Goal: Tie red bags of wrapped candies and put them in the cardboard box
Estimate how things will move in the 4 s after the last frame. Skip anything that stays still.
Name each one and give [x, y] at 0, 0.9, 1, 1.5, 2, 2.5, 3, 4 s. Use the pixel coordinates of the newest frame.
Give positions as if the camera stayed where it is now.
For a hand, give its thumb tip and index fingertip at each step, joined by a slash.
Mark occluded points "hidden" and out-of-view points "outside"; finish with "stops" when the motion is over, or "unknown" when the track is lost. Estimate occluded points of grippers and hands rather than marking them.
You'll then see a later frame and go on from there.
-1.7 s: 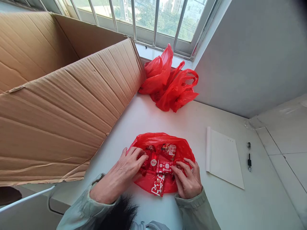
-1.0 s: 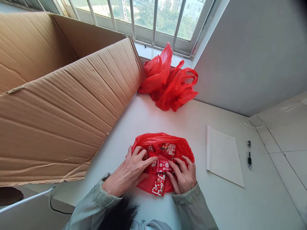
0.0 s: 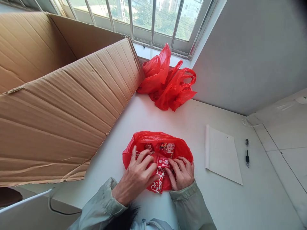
left hand: [158, 172]/[156, 169] [155, 174]/[155, 180] [157, 176]/[156, 179] [152, 165]/[155, 168] [168, 172]/[167, 169] [162, 168]/[164, 169] [171, 177]/[176, 172] [165, 171]/[169, 174]
right hand: [169, 166]/[169, 159] [168, 167]/[169, 158] [168, 167]/[169, 158] [170, 165]/[170, 155] [173, 169]/[177, 158] [183, 171]/[177, 160] [186, 172]/[178, 164] [186, 172]/[182, 162]

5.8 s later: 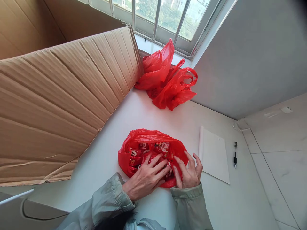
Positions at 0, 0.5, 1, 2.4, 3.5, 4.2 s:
left hand: [165, 177]/[172, 169] [163, 175]/[169, 169] [162, 173]/[169, 168] [166, 178]/[167, 172] [143, 149]/[149, 147] [145, 147]/[145, 149]
right hand: [176, 166]/[174, 159] [176, 158]/[175, 152] [174, 159]/[173, 152] [164, 154]/[164, 144] [161, 159]/[159, 149] [160, 160]/[160, 148]

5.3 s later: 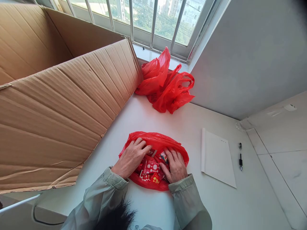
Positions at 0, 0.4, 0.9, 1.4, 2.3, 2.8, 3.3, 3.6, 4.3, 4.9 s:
red plastic bag of candies: [154, 160] [154, 159] [154, 159] [155, 158] [157, 157] [156, 156] [157, 155] [158, 155] [161, 156] [163, 157]
pile of red wrapped candies: [153, 167] [154, 166] [155, 165] [155, 164] [153, 160] [151, 154] [147, 153] [150, 156] [156, 160] [158, 161]
left hand: [148, 152]/[152, 149] [153, 177]/[156, 158] [151, 167]/[158, 163] [152, 172]/[158, 161] [144, 163]/[148, 151] [138, 158]/[146, 149] [123, 152]/[132, 144] [122, 151]/[129, 144] [137, 156]/[137, 144] [129, 156]/[138, 156]
right hand: [161, 161]/[164, 149] [159, 163]/[164, 149] [157, 168]/[163, 148] [155, 173]/[163, 150] [154, 171]/[164, 148] [152, 163]/[151, 150] [149, 162]/[141, 150] [144, 163]/[145, 149] [144, 170]/[143, 151] [148, 168]/[148, 154]

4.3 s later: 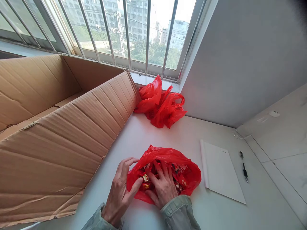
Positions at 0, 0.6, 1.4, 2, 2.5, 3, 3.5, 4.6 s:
left hand: [140, 176]/[139, 163] [132, 177]/[141, 175] [139, 169]/[141, 169] [134, 169]/[139, 168] [132, 171]/[139, 167] [133, 170]/[141, 167] [132, 168]/[140, 164] [131, 168]/[138, 162]
right hand: [148, 191]/[146, 170] [152, 189]/[151, 173] [155, 182]/[156, 176] [158, 189]/[156, 181] [152, 191]/[151, 181] [172, 185]/[168, 171] [170, 191]/[170, 190] [151, 183]/[155, 175]

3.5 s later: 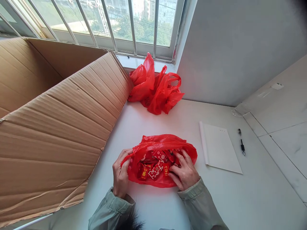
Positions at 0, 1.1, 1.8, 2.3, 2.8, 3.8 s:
red plastic bag of candies: [161, 161] [161, 159] [160, 160] [162, 161] [158, 161] [160, 179]
pile of red wrapped candies: [158, 166] [162, 162] [164, 163] [164, 166] [160, 163] [152, 176]
left hand: [131, 156]/[139, 152] [130, 157]/[137, 150] [132, 160]/[135, 160] [136, 161]/[138, 162] [116, 161]/[120, 164] [115, 179]/[117, 175]
right hand: [171, 171]/[171, 171] [153, 168]/[156, 160] [189, 167]/[189, 162] [187, 161]/[203, 147] [193, 155]/[200, 144] [230, 167]/[228, 164]

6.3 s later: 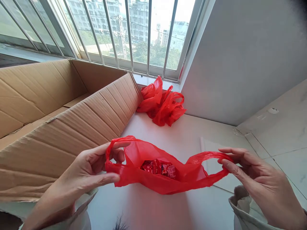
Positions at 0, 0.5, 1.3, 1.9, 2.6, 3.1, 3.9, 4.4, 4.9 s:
red plastic bag of candies: [164, 172] [171, 171] [163, 181] [162, 178] [159, 188] [161, 183] [164, 171] [160, 183] [160, 183]
left hand: [124, 171]/[125, 146] [149, 180]/[153, 156] [174, 166]/[174, 181] [166, 179]/[171, 188] [154, 169]/[154, 176] [159, 168]/[161, 161] [165, 168]/[164, 158] [168, 168]/[163, 192] unknown
right hand: [222, 158]/[219, 151] [228, 155]/[225, 148] [175, 170]/[166, 153] [185, 154]/[174, 146] [178, 167]/[169, 164] [164, 168]/[158, 165] [184, 168]/[178, 167] [177, 176]/[169, 169] [180, 172]/[166, 165]

